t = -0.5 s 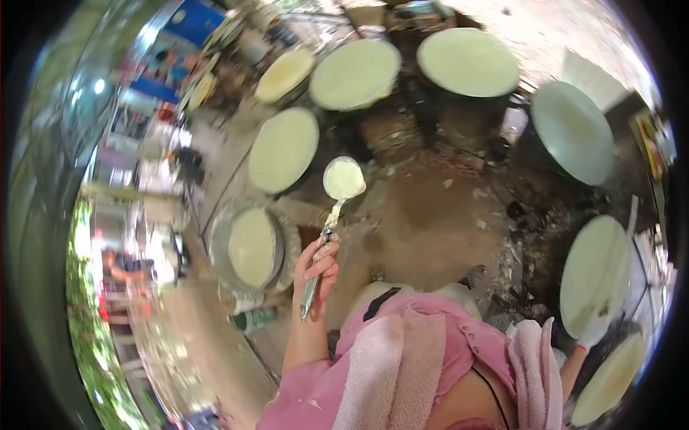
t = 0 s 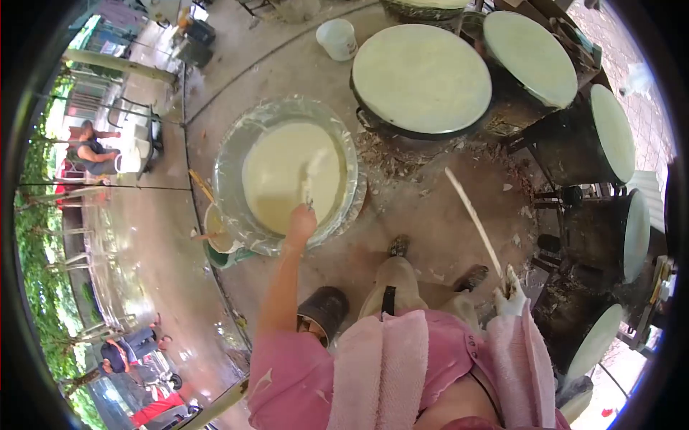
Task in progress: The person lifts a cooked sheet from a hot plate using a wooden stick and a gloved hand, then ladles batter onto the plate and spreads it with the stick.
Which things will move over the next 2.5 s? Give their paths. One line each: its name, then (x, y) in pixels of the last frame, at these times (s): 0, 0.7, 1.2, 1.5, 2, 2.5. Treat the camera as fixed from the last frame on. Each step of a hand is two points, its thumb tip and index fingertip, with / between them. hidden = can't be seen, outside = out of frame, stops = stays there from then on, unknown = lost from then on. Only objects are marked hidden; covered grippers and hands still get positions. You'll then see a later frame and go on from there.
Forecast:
metal ladle: (308, 185) (318, 222) (253, 256) (209, 193) (489, 192) (649, 277)
long wooden stick: (476, 223) (382, 233) (354, 252) (455, 186) (543, 268) (591, 317)
left hand: (315, 207)/(314, 215) (318, 232)/(323, 243) (247, 279)/(261, 284) (212, 204)/(224, 206) (467, 199)/(469, 219) (648, 270)/(643, 279)
right hand: (500, 291)/(512, 269) (422, 279)/(425, 260) (425, 297)/(422, 282) (469, 272)/(474, 252) (515, 325)/(525, 314) (564, 341)/(570, 338)

